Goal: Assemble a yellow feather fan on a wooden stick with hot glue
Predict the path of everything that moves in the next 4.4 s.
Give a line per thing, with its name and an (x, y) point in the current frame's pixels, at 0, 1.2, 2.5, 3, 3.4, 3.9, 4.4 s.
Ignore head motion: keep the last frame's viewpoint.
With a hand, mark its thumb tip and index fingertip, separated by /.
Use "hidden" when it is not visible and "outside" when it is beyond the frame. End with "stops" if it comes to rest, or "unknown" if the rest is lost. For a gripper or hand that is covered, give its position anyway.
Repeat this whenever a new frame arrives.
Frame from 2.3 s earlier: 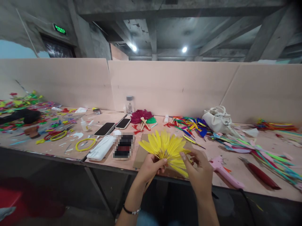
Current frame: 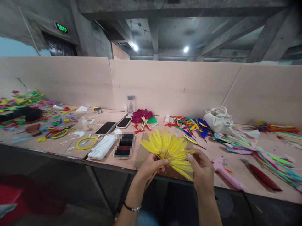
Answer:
yellow feather fan on wooden stick: (165, 151) (160, 146) stops
left hand: (169, 161)/(168, 162) (164, 153)/(162, 155) (168, 155)/(168, 159) (168, 155)/(167, 156) (169, 158)/(169, 158) stops
right hand: (188, 153)/(188, 151) (181, 155)/(183, 149) (175, 151)/(175, 148) stops

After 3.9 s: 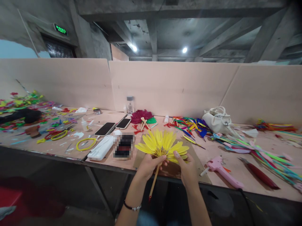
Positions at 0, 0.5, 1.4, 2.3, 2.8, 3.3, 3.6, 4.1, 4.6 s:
yellow feather fan on wooden stick: (161, 148) (161, 148) (157, 143) (155, 142) (157, 143) (158, 144) stops
single yellow feather: hidden hidden hidden (183, 144) (191, 132) (175, 142) stops
left hand: (168, 156)/(167, 157) (168, 157)/(167, 159) (164, 150)/(162, 150) (163, 148)/(160, 147) (166, 151)/(163, 151) (169, 155)/(165, 155) (169, 155)/(166, 157) (167, 152)/(166, 156) (167, 152)/(164, 155)
right hand: (175, 151)/(175, 149) (174, 151)/(174, 149) (197, 152)/(192, 147) (180, 150)/(181, 147) (189, 133)/(189, 133) (174, 143)/(176, 142) (174, 144)/(175, 143) (176, 141)/(177, 142) (183, 135)/(182, 136)

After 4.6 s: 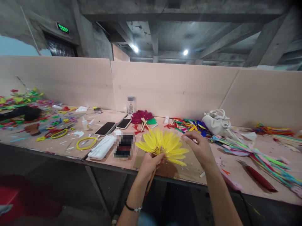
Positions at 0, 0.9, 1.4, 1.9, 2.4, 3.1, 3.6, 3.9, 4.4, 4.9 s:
pink hot glue gun: (227, 178) (227, 178) (227, 178) (227, 178) (227, 178) (227, 178) (227, 178) (227, 178) (227, 178) (215, 167)
single yellow feather: (175, 143) (174, 144) (199, 136) (179, 150) (180, 151) (191, 159) (192, 160) (184, 163) (155, 151) (156, 151)
left hand: (167, 153)/(164, 156) (168, 154)/(166, 158) (167, 152)/(166, 155) (165, 153)/(164, 154) (167, 155)/(165, 158) (167, 153)/(164, 151) (168, 159)/(152, 143) (156, 152)/(144, 142) (159, 150)/(158, 153) (161, 152)/(162, 154)
right hand: (184, 137)/(183, 138) (175, 142)/(176, 143) (201, 136)/(203, 136) (177, 152)/(184, 158) (176, 151)/(178, 155) (191, 152)/(191, 153) (192, 163)/(193, 159) (185, 165)/(185, 163) (199, 168)/(194, 163) (216, 168)/(217, 173)

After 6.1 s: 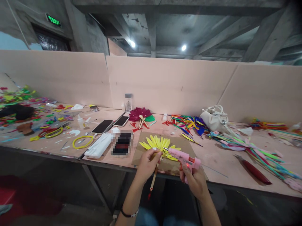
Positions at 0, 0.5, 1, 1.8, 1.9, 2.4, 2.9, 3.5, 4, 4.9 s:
pink hot glue gun: (186, 160) (186, 160) (186, 159) (187, 160) (187, 159) (189, 160) (197, 156) (217, 158) (217, 159) (217, 162)
single yellow feather: (156, 151) (156, 151) (156, 151) (156, 151) (156, 151) (155, 152) (151, 148) (155, 153) (150, 148) (193, 159)
left hand: (162, 152)/(162, 155) (163, 152)/(162, 156) (163, 152)/(162, 156) (162, 152)/(161, 156) (162, 152)/(161, 156) (161, 152)/(161, 155) (156, 149)/(154, 144) (159, 154)/(159, 148) (156, 150)/(158, 151) (157, 152)/(156, 160)
right hand: (182, 163)/(181, 176) (182, 163)/(182, 176) (182, 163)/(183, 179) (182, 163)/(183, 178) (182, 163)/(183, 178) (185, 163)/(182, 173) (199, 159)/(194, 161) (213, 162)/(221, 159) unknown

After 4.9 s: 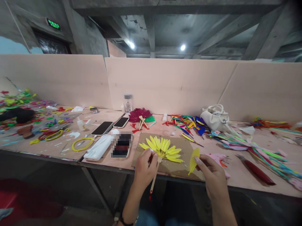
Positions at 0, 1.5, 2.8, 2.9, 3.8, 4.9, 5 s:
yellow feather fan on wooden stick: (161, 150) (161, 150) (163, 142) (158, 141) (163, 152) stops
single yellow feather: (194, 160) (191, 161) (189, 167) (189, 169) (182, 157) (179, 157) (179, 157)
left hand: (157, 154)/(156, 162) (159, 157)/(161, 164) (162, 155)/(142, 139) (162, 155)/(151, 142) (166, 162)/(165, 159) (167, 163)/(167, 157) (167, 163)/(167, 157)
right hand: (194, 158)/(195, 158) (192, 157)/(192, 158) (191, 165)/(190, 163) (192, 166)/(191, 164) (186, 158)/(188, 157) (183, 158)/(185, 157) (183, 158)/(185, 156)

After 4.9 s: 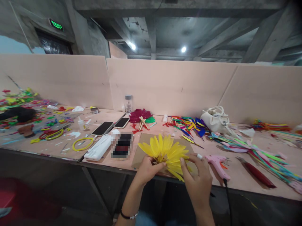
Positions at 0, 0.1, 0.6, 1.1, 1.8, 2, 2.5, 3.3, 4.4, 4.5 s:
right hand: (184, 159)/(185, 158) (184, 159)/(186, 158) (186, 155)/(188, 154) (185, 156)/(186, 152) (173, 162)/(172, 160) (174, 161)/(172, 157) (174, 160)/(172, 160) (172, 160)/(172, 159) (180, 157)/(178, 156) (180, 156)/(178, 155)

